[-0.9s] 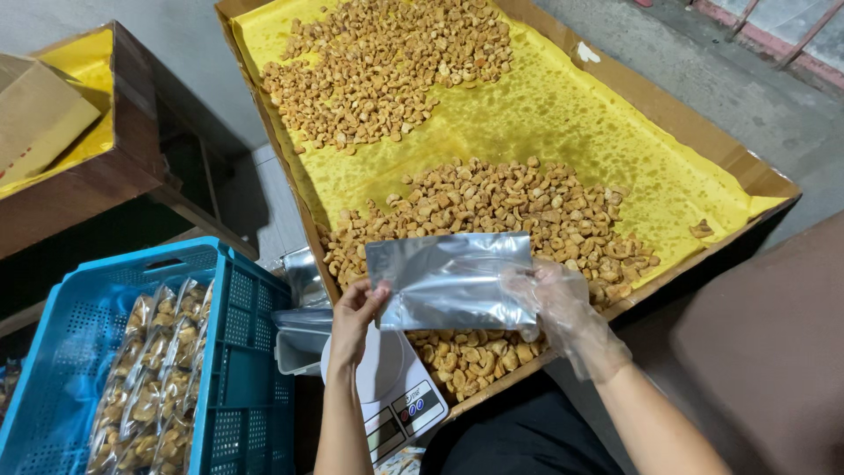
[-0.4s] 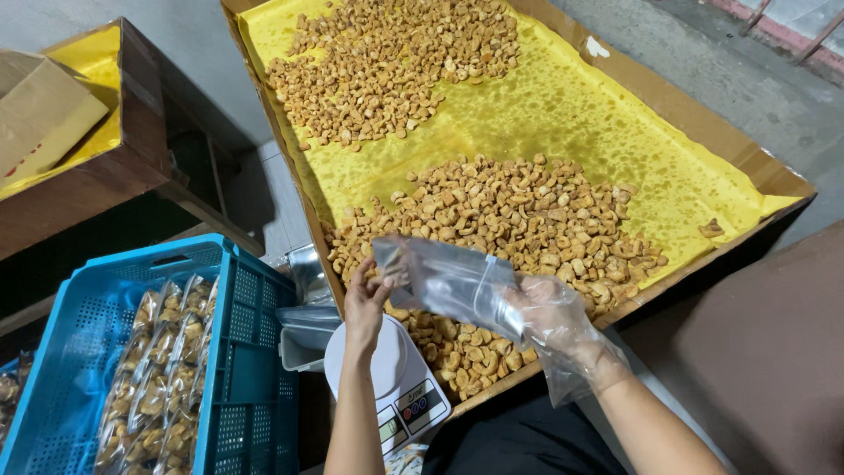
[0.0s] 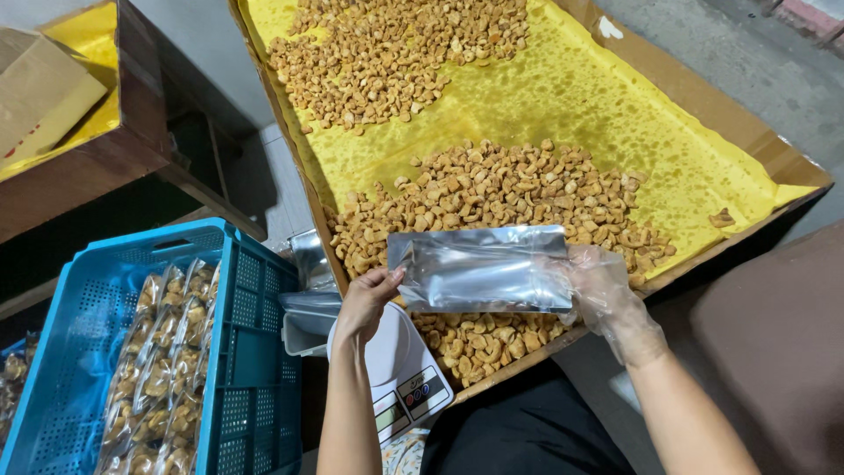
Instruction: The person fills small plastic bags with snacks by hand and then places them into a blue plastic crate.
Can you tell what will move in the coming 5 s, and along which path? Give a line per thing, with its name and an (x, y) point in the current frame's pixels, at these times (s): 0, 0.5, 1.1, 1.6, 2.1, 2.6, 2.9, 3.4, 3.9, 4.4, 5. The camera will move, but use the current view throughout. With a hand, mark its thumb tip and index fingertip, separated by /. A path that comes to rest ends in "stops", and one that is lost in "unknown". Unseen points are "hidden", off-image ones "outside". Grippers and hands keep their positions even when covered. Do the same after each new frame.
small clear and silver plastic bag: (477, 269) (451, 267) (399, 255) (397, 257) (395, 250) (457, 251) (453, 257) (449, 247) (408, 253) (398, 253) (445, 246)
handful of golden snacks: hidden hidden hidden hidden hidden (462, 189) (449, 213) hidden hidden hidden hidden
left hand: (399, 270)/(402, 279) (434, 290)/(434, 274) (373, 279)/(380, 234) (372, 280)/(378, 231) (378, 266)/(380, 211) (453, 242)/(446, 210) (449, 244)/(436, 212) (426, 247)/(430, 216) (381, 265)/(387, 228) (375, 267)/(377, 227) (439, 241)/(433, 207)
right hand: (546, 253)/(543, 246) (458, 297)/(441, 282) (452, 168)/(465, 135) (446, 230)/(448, 202) (490, 263)/(483, 245) (472, 142)/(453, 139) (449, 166)/(440, 161) (489, 147)/(479, 133) (451, 276)/(467, 232) (508, 280)/(499, 270) (484, 146)/(460, 138)

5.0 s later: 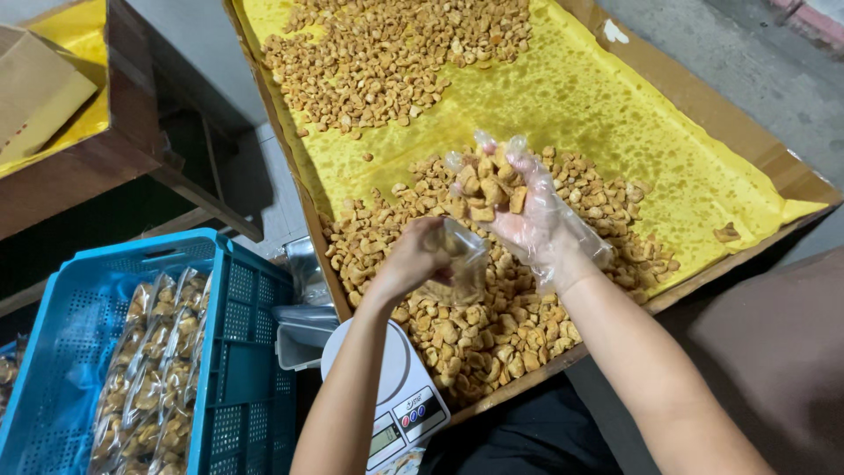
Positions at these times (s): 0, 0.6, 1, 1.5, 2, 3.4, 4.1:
small clear and silver plastic bag: (456, 261) (461, 255) (452, 257) (416, 258) (417, 267) (419, 270) (337, 367)
handful of golden snacks: (489, 185) (464, 189) hidden hidden hidden hidden hidden
left hand: (451, 257)/(444, 220) (458, 243)/(444, 214) (432, 250)/(439, 219) (395, 260)/(402, 230) (397, 271)/(401, 235) (393, 262)/(404, 232) (300, 383)/(301, 340)
right hand: (502, 164)/(474, 150) (448, 184)/(446, 165) (494, 166)/(487, 166) (496, 299)/(503, 255) (519, 302)/(500, 277) (546, 215)/(496, 203) (491, 341)/(483, 335)

